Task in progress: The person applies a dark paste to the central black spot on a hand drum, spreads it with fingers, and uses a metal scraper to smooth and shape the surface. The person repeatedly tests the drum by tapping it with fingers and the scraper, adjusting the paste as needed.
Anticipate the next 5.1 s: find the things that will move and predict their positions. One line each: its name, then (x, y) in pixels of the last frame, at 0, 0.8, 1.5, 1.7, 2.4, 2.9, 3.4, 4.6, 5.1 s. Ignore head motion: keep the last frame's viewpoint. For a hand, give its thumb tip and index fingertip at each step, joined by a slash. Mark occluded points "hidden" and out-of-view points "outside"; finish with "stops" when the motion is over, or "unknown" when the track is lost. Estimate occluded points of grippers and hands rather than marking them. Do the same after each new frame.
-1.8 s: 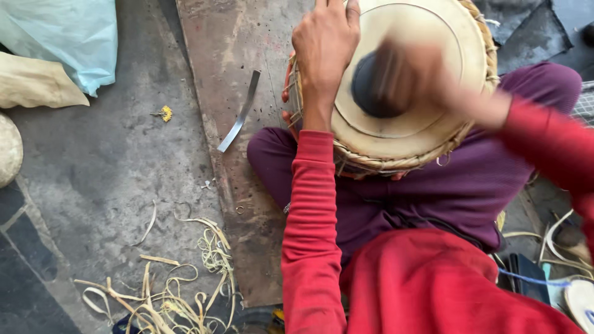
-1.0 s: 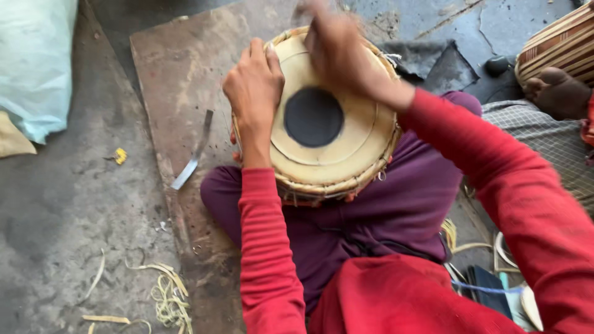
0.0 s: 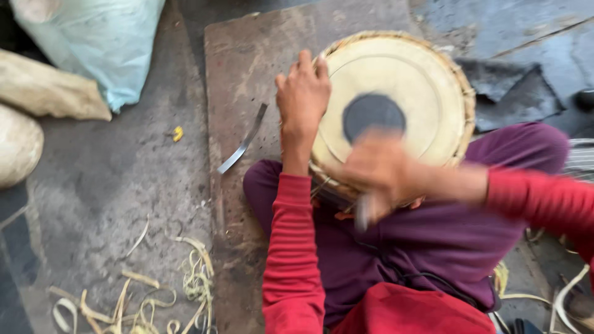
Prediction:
dark polishing stone: (364, 206) (368, 122) hidden hidden hidden (383, 112) (391, 80) (367, 184) hidden
left hand: (321, 61)/(308, 63) (322, 90)/(306, 67) (325, 103)/(306, 73) (326, 105)/(306, 76) (327, 107)/(305, 79) (327, 106)/(305, 77) (327, 109)/(303, 82) (327, 110)/(302, 91) (320, 112)/(298, 92)
right hand: (355, 159)/(343, 141) (377, 132)/(367, 117) (384, 171)/(371, 156) (384, 161)/(372, 147) (388, 169)/(376, 154) (394, 140)/(384, 124) (383, 122)/(374, 106) (376, 153)/(364, 137) (372, 134)/(362, 117)

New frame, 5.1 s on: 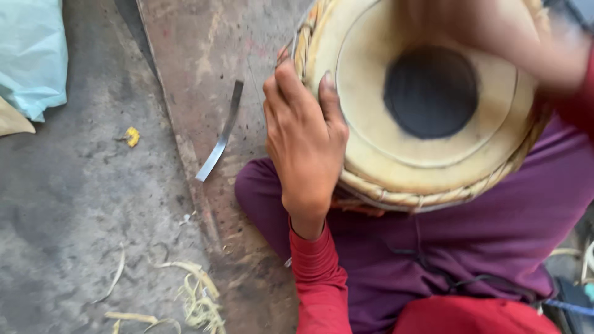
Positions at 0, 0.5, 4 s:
hand drum with cream skin and black spot: (422, 91) (424, 82) (369, 71)
left hand: (321, 81)/(286, 56) (355, 101)/(321, 69) (312, 45)/(311, 56)
right hand: (385, 99)/(368, 78) outside (497, 42)/(476, 4)

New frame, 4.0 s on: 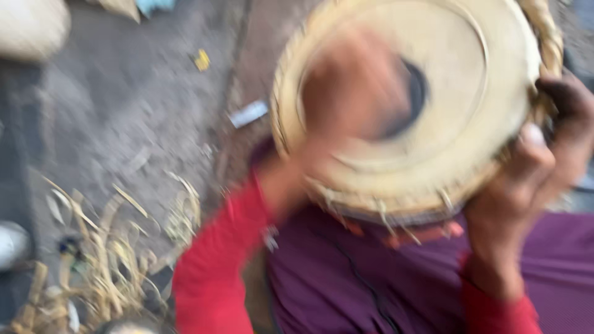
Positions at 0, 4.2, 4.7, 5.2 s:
hand drum with cream skin and black spot: (413, 102) (421, 92) (412, 81) (447, 122)
right hand: (542, 134)/(548, 90) (528, 141)/(588, 133) (517, 154)/(508, 131) (541, 211)/(533, 196)

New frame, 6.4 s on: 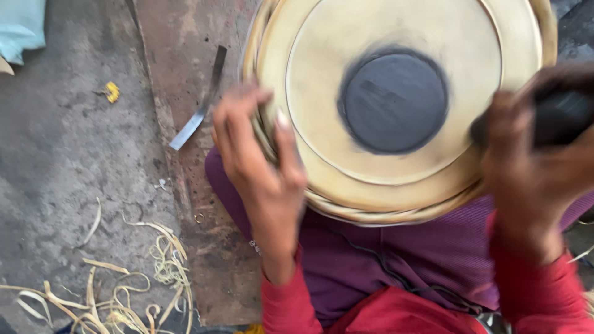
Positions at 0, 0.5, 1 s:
hand drum with cream skin and black spot: (397, 88) (419, 51) (429, 36)
dark polishing stone: (548, 121) outside outside
left hand: (285, 128)/(268, 111) (356, 152)/(330, 106) (360, 127)/(356, 74)
right hand: (501, 94)/(527, 67) outside outside

